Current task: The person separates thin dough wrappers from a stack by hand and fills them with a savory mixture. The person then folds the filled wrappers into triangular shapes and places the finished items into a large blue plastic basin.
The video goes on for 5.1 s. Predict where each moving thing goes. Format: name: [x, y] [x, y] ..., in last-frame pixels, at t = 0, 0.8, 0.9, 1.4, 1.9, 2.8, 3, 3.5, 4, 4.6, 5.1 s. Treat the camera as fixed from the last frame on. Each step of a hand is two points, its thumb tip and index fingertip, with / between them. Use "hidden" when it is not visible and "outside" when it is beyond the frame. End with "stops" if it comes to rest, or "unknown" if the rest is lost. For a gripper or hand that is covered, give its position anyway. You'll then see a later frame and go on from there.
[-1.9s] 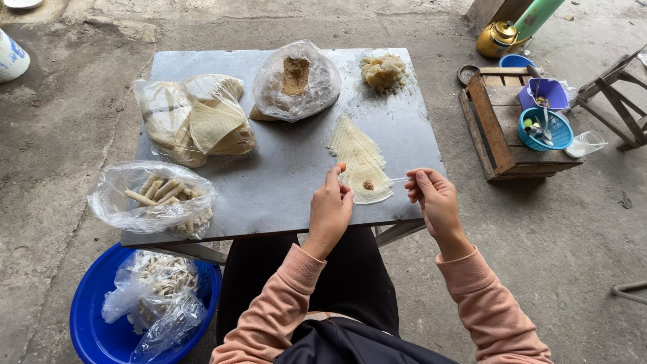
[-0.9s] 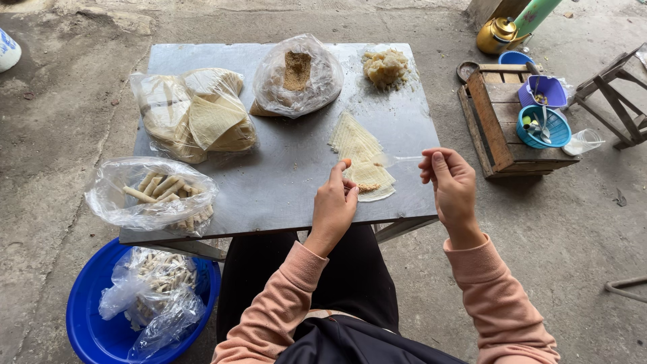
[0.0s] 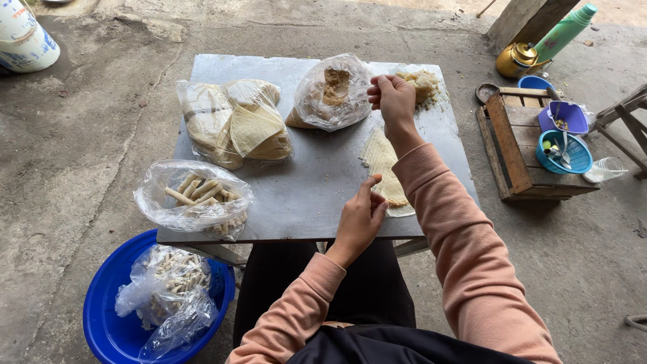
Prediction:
clear plastic spoon: [354, 98] [426, 196] [425, 199] [421, 147] hidden hidden hidden hidden hidden hidden hidden
left hand: [385, 203]/[378, 177] [386, 203]/[378, 177] [386, 203]/[378, 177] [382, 200]/[375, 177] [383, 203]/[379, 176] [395, 205]/[385, 179] [397, 204]/[389, 177] [396, 205]/[392, 175] [395, 211]/[408, 189] [390, 197]/[389, 173] [393, 201]/[398, 182]
right hand: [382, 76]/[372, 81] [458, 191]/[446, 191] [456, 195]/[445, 195] [460, 151]/[448, 147] [341, 109]/[346, 78] [420, 209]/[427, 207] [424, 205]/[426, 206] [408, 207]/[406, 200] [409, 211]/[401, 201] [401, 201]/[400, 197] [409, 201]/[406, 198]

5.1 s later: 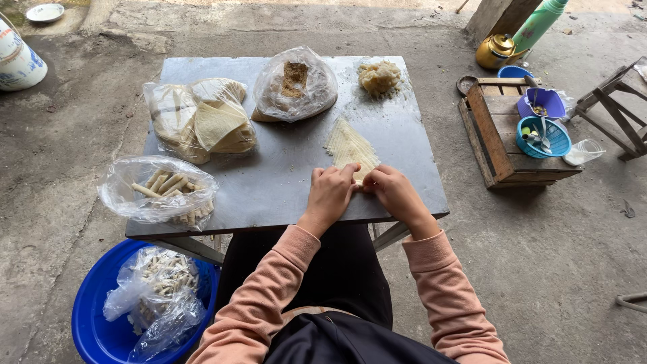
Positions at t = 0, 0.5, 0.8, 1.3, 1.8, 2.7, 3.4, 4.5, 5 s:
thin dough wrapper: [359, 181] [358, 177] [360, 178] [362, 181] [360, 172] [356, 162] [349, 153] [166, 178] hidden
left hand: [355, 186]/[358, 168] [354, 179]/[356, 163] [355, 179]/[354, 166] [357, 181]/[356, 167] [355, 170]/[355, 161] [351, 158]/[344, 144] [354, 177]/[336, 148] [343, 173]/[341, 152] [345, 173]/[342, 155]
right hand: [369, 186]/[366, 183] [366, 176]/[369, 174] [369, 180]/[371, 176] [369, 187]/[372, 180] [367, 170]/[369, 166] [363, 159]/[366, 152] [365, 153]/[361, 140] [173, 179]/[169, 151] [350, 198]/[355, 185]

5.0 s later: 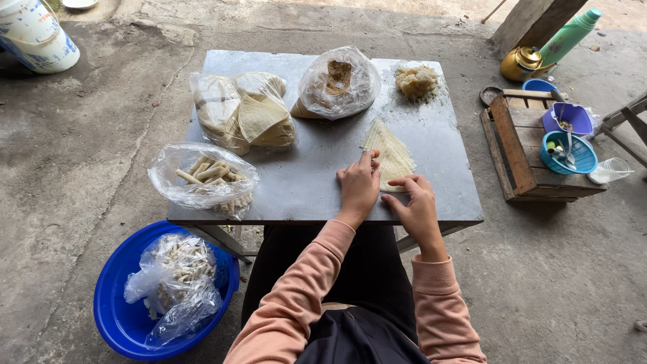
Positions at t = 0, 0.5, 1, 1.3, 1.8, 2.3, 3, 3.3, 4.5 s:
clear plastic spoon: hidden hidden hidden hidden hidden [340, 77] [340, 74] [349, 72] [366, 153]
thin dough wrapper: [393, 175] [397, 170] [403, 145] [336, 170] [342, 181] stops
left hand: [379, 171]/[378, 153] [380, 172]/[379, 155] [369, 162]/[363, 150] [325, 169]/[321, 160] [327, 174]/[317, 160] [327, 185]/[317, 162] [328, 181]/[318, 161] [327, 176]/[316, 161] [323, 183]/[314, 163]
right hand: [386, 195]/[391, 182] [407, 166]/[406, 165] [411, 131]/[409, 129] [338, 174]/[337, 170] [367, 119]/[375, 106] [345, 80]/[344, 72] [347, 72]/[346, 71] [361, 67]/[359, 66] [393, 148]/[384, 148]

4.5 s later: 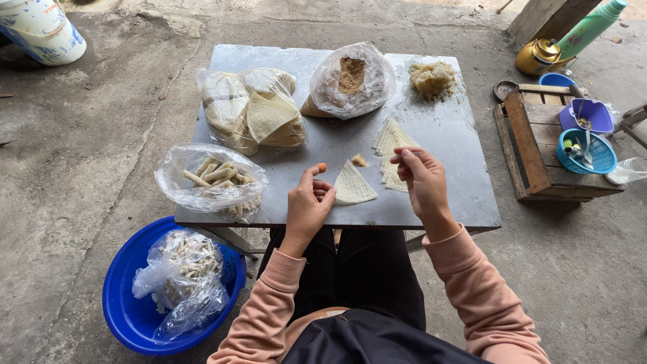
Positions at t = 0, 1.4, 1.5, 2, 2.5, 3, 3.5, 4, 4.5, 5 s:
clear plastic spoon: [378, 157] [384, 119] [369, 89] hidden hidden hidden hidden hidden hidden hidden
thin dough wrapper: [353, 187] [353, 187] [353, 187] [353, 187] [352, 188] [349, 182] [348, 180] [345, 179] [347, 182] [346, 173]
left hand: [333, 188]/[323, 166] [333, 188]/[328, 167] [337, 189]/[329, 167] [345, 192]/[334, 169] [346, 193]/[334, 171] [346, 193]/[335, 171] [341, 196]/[346, 182] [343, 188]/[338, 169] [344, 192]/[347, 167] [343, 178]/[340, 153]
right hand: [407, 152]/[398, 151] [403, 122]/[399, 116] [384, 91]/[380, 85] [385, 163]/[382, 156] [373, 200]/[376, 197] [354, 197]/[351, 193] [353, 205]/[349, 195] [344, 190]/[352, 185] [352, 197]/[356, 192] [350, 182]/[356, 177]

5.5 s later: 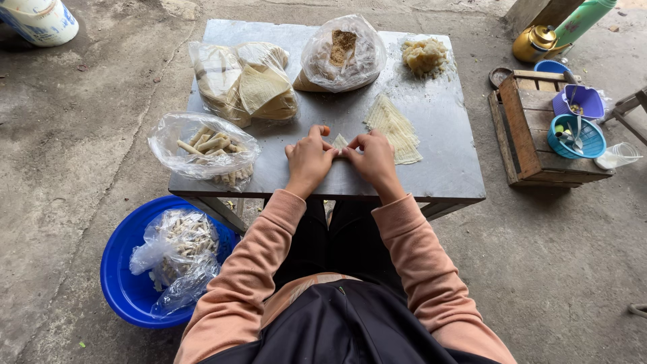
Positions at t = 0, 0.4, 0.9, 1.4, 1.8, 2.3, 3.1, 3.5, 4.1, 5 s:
clear plastic spoon: hidden hidden hidden hidden hidden hidden hidden hidden [344, 44] [357, 56]
thin dough wrapper: [340, 148] [340, 153] [338, 160] [337, 162] [333, 159] [330, 156] [201, 143] hidden hidden hidden
thin dough wrapper: [403, 148] [403, 148] [403, 148] [403, 148] [403, 148] [388, 145] [379, 138] [344, 156] stops
left hand: [335, 149]/[325, 131] [336, 157]/[336, 138] [335, 161]/[327, 140] [339, 161]/[337, 143] [331, 152]/[313, 126] [334, 162]/[329, 144] [210, 147]/[187, 133] [268, 144]/[249, 125] [330, 155]/[323, 137] [326, 158]/[319, 142]
right hand: [344, 151]/[351, 149] [346, 161]/[348, 156] [345, 162]/[349, 158] [342, 163]/[344, 161] [336, 150]/[347, 138] [370, 149]/[380, 142] [381, 116]/[382, 116] [352, 96]/[356, 84] [351, 31]/[355, 34] [381, 34]/[377, 40]

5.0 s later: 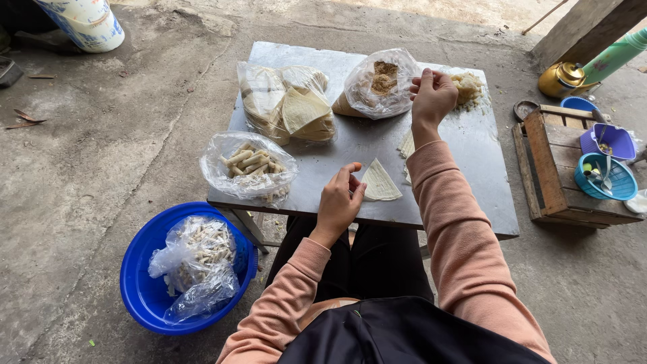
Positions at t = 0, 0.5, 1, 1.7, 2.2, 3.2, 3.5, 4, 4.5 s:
clear plastic spoon: [400, 86] [423, 101] [403, 179] [409, 187] [405, 87] hidden hidden hidden hidden
left hand: [364, 183]/[359, 167] [365, 183]/[358, 163] [366, 183]/[358, 163] [367, 183]/[360, 164] [365, 182]/[366, 167] [376, 190]/[368, 162] [376, 191]/[370, 162] [370, 190]/[376, 171] [373, 193]/[375, 169]
right hand: [427, 67]/[422, 72] [458, 102]/[450, 102] [432, 175]/[425, 174] [439, 186]/[432, 183] [415, 83]/[417, 78] [382, 192]/[385, 187] [382, 192]/[384, 188] [378, 198]/[377, 188] [378, 190]/[379, 189]

